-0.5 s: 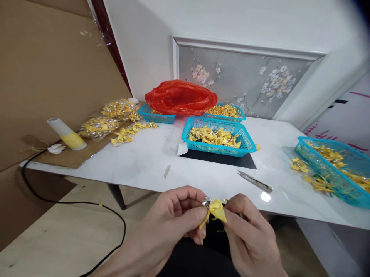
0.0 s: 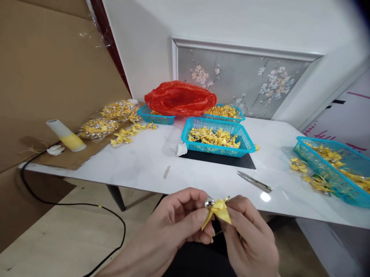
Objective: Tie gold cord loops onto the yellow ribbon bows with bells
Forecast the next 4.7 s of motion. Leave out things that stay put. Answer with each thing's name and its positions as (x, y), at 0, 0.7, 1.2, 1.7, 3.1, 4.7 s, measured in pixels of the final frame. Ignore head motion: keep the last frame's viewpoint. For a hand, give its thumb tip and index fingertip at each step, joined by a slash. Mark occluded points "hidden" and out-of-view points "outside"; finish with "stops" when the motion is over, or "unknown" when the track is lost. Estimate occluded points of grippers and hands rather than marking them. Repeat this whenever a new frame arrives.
yellow ribbon bow with bell and gold loop: (217, 209) (219, 207) (216, 213) (217, 213) (198, 194) (212, 206)
left hand: (217, 208)/(214, 206) (216, 207)/(214, 202) (222, 221)/(217, 207) (220, 222)/(218, 209) (202, 198)/(199, 197) (211, 201)/(211, 210)
right hand: (224, 213)/(212, 219) (227, 214)/(215, 217) (227, 213)/(215, 220) (225, 214)/(223, 212) (272, 215)/(265, 237) (220, 206)/(220, 221)

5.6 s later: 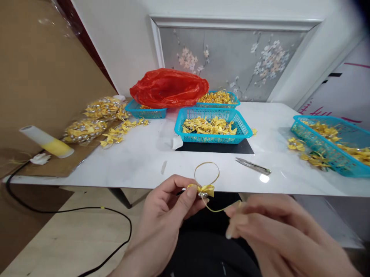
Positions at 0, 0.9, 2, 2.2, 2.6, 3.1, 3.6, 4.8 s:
yellow ribbon bow with bell and gold loop: (203, 191) (205, 190) (208, 189) (207, 189) (208, 188) (209, 195) (210, 196) (220, 209)
left hand: (203, 187)/(198, 193) (205, 172)/(203, 174) (201, 192)/(205, 195) (201, 193)/(206, 194) (201, 192)/(206, 196) (198, 199)/(211, 203) (194, 201)/(207, 199) (224, 201)/(220, 204)

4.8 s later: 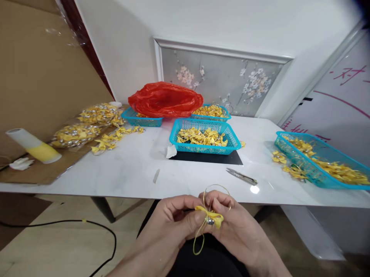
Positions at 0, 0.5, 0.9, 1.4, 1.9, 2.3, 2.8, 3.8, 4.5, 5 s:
yellow ribbon bow with bell and gold loop: (210, 218) (215, 219) (214, 220) (213, 217) (206, 206) (208, 209) (206, 208) (204, 207) (205, 214) (209, 218)
left hand: (214, 209)/(210, 213) (215, 212)/(209, 211) (213, 212)/(207, 210) (213, 210)/(207, 208) (206, 199)/(207, 207) (210, 203)/(206, 200) (214, 221)/(202, 186) (205, 214)/(205, 210) (213, 219)/(214, 212) (214, 224)/(218, 218)
right hand: (212, 204)/(209, 210) (229, 181)/(230, 181) (244, 170)/(247, 176) (241, 170)/(243, 172) (230, 188)/(226, 188) (214, 200)/(215, 216) (215, 203)/(221, 225) (214, 209)/(214, 225) (214, 209)/(217, 226) (240, 176)/(239, 172)

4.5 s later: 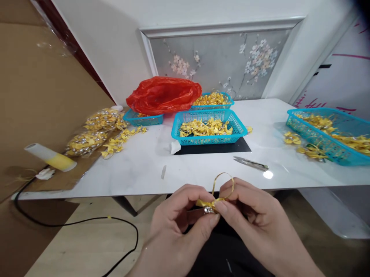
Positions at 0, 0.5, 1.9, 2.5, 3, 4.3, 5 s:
yellow ribbon bow with bell and gold loop: (209, 205) (214, 210) (212, 199) (206, 202) (206, 202) (200, 197) (196, 199)
left hand: (218, 210)/(218, 204) (219, 215)/(222, 209) (205, 215)/(210, 202) (207, 198)/(204, 190) (198, 202)/(197, 202) (206, 207)/(210, 213) (193, 195)/(193, 212)
right hand: (219, 200)/(223, 216) (245, 164)/(243, 159) (221, 202)/(217, 208) (219, 199)/(215, 197) (216, 194)/(213, 205) (182, 241)/(173, 238) (212, 203)/(200, 200)

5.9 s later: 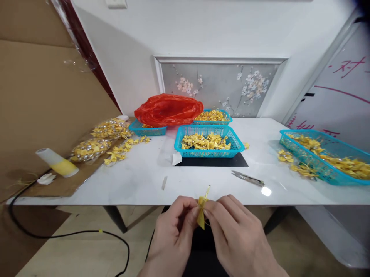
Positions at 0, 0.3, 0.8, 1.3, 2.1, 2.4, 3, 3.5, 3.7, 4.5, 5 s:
yellow ribbon bow with bell and gold loop: (202, 209) (202, 208) (203, 210) (204, 217) (204, 207) (204, 206) (201, 205) (201, 207) (200, 206) (193, 205) (201, 197)
left hand: (198, 204)/(200, 217) (198, 210)/(203, 216) (198, 207)/(202, 218) (195, 209)/(206, 217) (197, 203)/(200, 212) (200, 202)/(198, 213) (199, 197)/(196, 206) (196, 201)/(195, 212) (204, 210)/(195, 203) (203, 200)/(188, 204) (208, 195)/(198, 199)
right hand: (212, 209)/(203, 214) (213, 209)/(202, 209) (212, 208)/(207, 212) (209, 205)/(207, 214) (236, 187)/(232, 196) (231, 183)/(230, 196) (223, 186)/(222, 187) (202, 201)/(204, 202) (200, 200)/(203, 203) (228, 189)/(218, 188) (241, 182)/(230, 175)

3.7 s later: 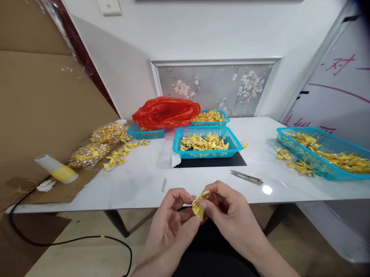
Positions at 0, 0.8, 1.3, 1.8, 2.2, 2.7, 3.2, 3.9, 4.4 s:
yellow ribbon bow with bell and gold loop: (199, 206) (192, 206) (200, 197) (210, 207) (212, 207) stops
metal thread snips: (247, 178) (247, 178) (248, 176) (248, 175) (244, 211) (230, 205) (228, 203) (217, 208) (216, 207)
left hand: (203, 210)/(194, 204) (202, 200)/(188, 205) (207, 195)/(197, 200) (214, 212)/(212, 201) (217, 210)/(217, 202) (210, 205)/(211, 200) (215, 203)/(212, 198) stops
right hand: (199, 201)/(202, 204) (226, 189)/(217, 188) (239, 182)/(229, 175) (249, 176)/(247, 175) (246, 210)/(232, 206) (236, 202)/(229, 194) (234, 201)/(227, 195) (230, 205)/(221, 201) (232, 201)/(224, 200)

